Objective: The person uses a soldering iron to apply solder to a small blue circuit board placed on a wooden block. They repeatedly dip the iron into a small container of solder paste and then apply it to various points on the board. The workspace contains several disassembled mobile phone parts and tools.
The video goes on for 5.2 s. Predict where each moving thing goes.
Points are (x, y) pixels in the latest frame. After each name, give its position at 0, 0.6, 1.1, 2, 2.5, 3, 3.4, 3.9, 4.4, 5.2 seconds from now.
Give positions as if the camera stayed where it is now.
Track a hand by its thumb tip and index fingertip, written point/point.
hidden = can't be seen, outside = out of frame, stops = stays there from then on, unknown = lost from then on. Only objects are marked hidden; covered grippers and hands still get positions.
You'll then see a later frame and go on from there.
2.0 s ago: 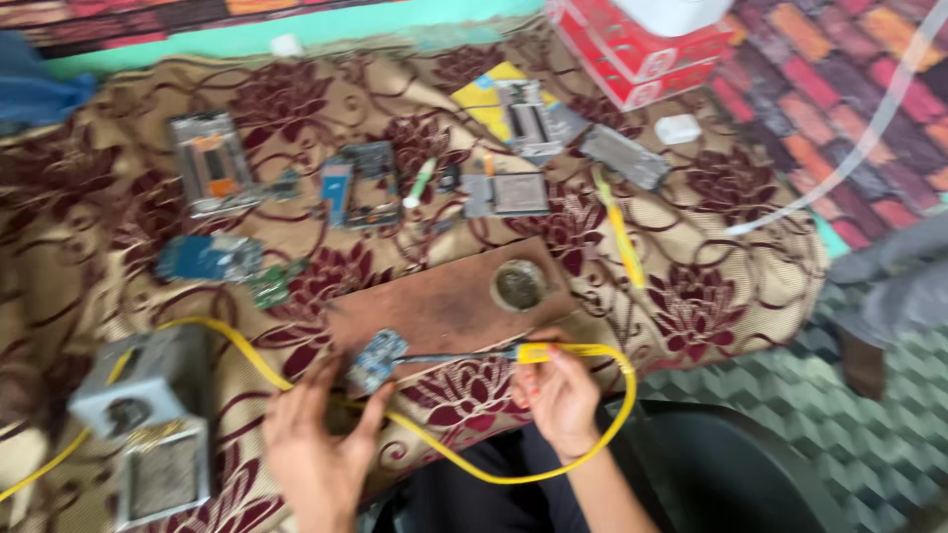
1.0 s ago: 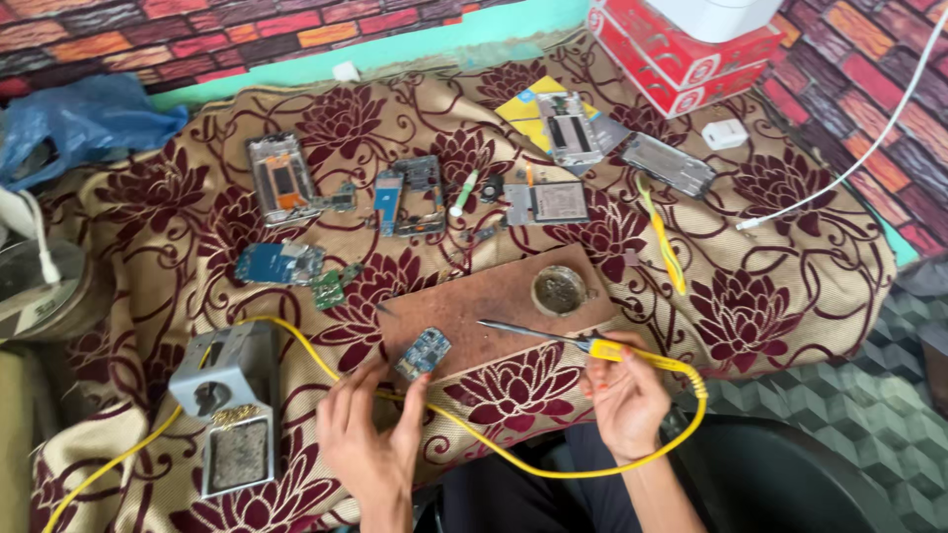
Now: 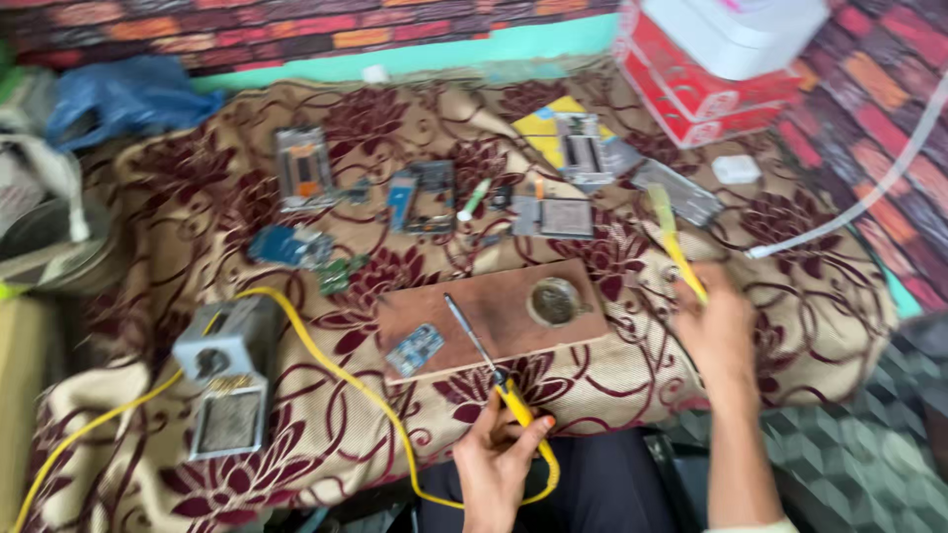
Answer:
yellow soldering iron: (512, 397) (520, 398) (522, 401) (521, 399) (517, 394) (515, 390) (524, 391) (542, 353) (564, 362) (644, 343)
yellow and green toothbrush: (677, 252) (541, 338) (561, 351) (542, 318) (589, 301) (650, 285) stops
left hand: (544, 422)/(505, 385) (542, 421)/(513, 391) (545, 421)/(510, 388) (546, 422)/(513, 387) (541, 419)/(511, 384) (544, 422)/(509, 383) (537, 424)/(528, 384) (419, 385)/(369, 360) (419, 386)/(384, 362) (431, 378)/(395, 355)
right hand: (674, 293)/(679, 271) (586, 351)/(560, 329) (597, 356)/(577, 337) (585, 324)/(565, 303) (618, 310)/(606, 293) (619, 345)/(612, 318) (529, 430)/(523, 402) (556, 368)/(553, 340) (580, 373)/(577, 348) (659, 350)/(663, 336)

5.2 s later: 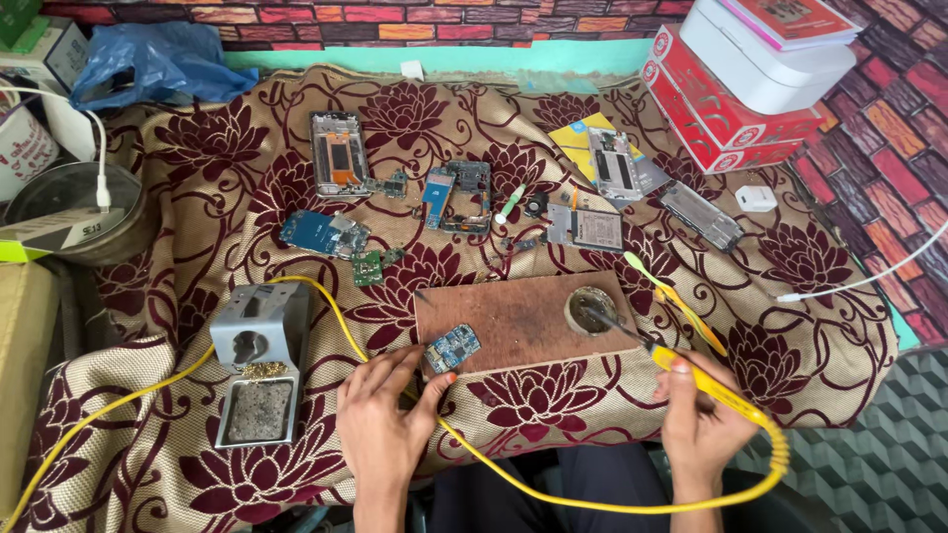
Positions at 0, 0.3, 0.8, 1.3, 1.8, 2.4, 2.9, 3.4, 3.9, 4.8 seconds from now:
yellow soldering iron: (664, 357) (670, 358) (599, 366) (590, 353) (580, 357) (518, 324) (511, 332) (537, 320) (533, 319) (522, 314)
small blue circuit board: (452, 348) (453, 349) (443, 352) (426, 348) (426, 347) (432, 361) (423, 351) (419, 333) stops
right hand: (679, 365)/(683, 351) (683, 365)/(685, 351) (623, 365)/(608, 357) (615, 347)/(604, 348) (603, 352)/(591, 346) (512, 318)/(522, 320) (513, 329)/(512, 330) (542, 311)/(543, 306) (536, 307)/(540, 303) (524, 302)/(532, 304)

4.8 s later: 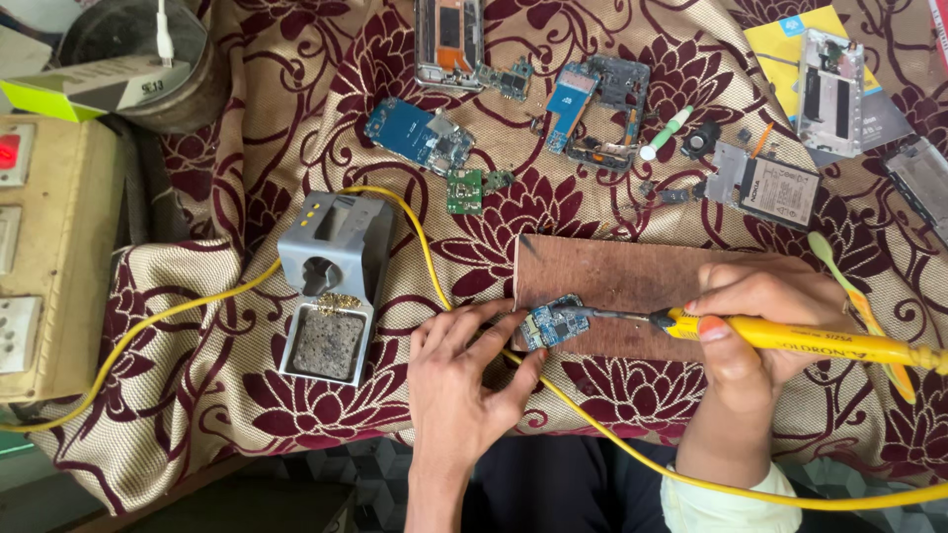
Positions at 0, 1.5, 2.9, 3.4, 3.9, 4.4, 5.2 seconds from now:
yellow soldering iron: (692, 326) (732, 327) (716, 371) (722, 375) (728, 378) (734, 386) (729, 378)
small blue circuit board: (552, 323) (551, 321) (555, 344) (544, 331) (537, 330) (540, 325) (552, 319)
left hand: (538, 356)/(520, 320) (536, 356)/(512, 320) (536, 373)/(515, 327) (511, 347)/(502, 319) (504, 344)/(480, 305) (510, 341)/(497, 312) (525, 341)/(516, 318)
right hand: (716, 322)/(702, 307) (788, 325)/(801, 311) (755, 385)/(729, 360) (756, 380)/(732, 361) (761, 386)/(739, 363) (767, 391)/(745, 374) (760, 384)/(738, 365)

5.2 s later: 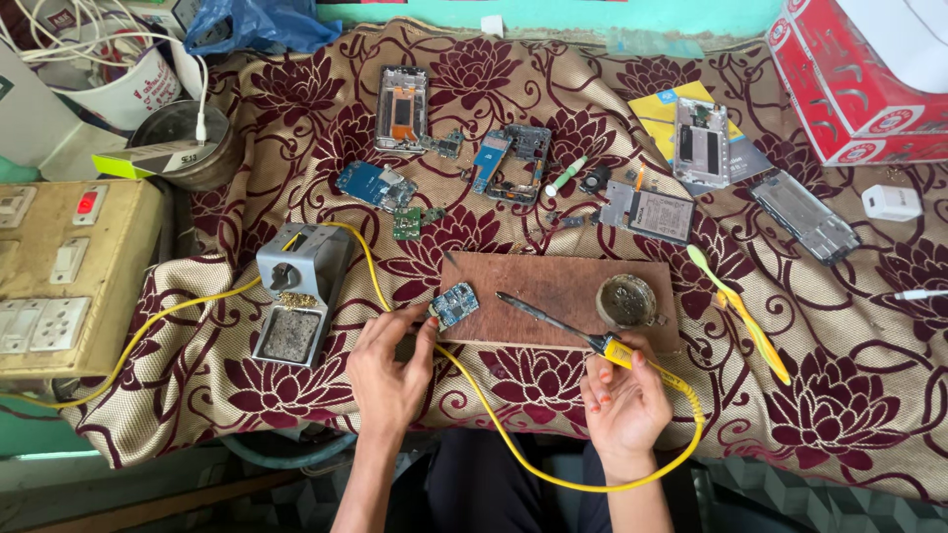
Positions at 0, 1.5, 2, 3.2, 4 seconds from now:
yellow soldering iron: (618, 352) (698, 354) (677, 350) (647, 351) (704, 356)
right hand: (644, 355)/(623, 340) (711, 360)/(711, 345) (706, 352)/(679, 351) (676, 352)/(651, 337) (707, 371)/(722, 348)

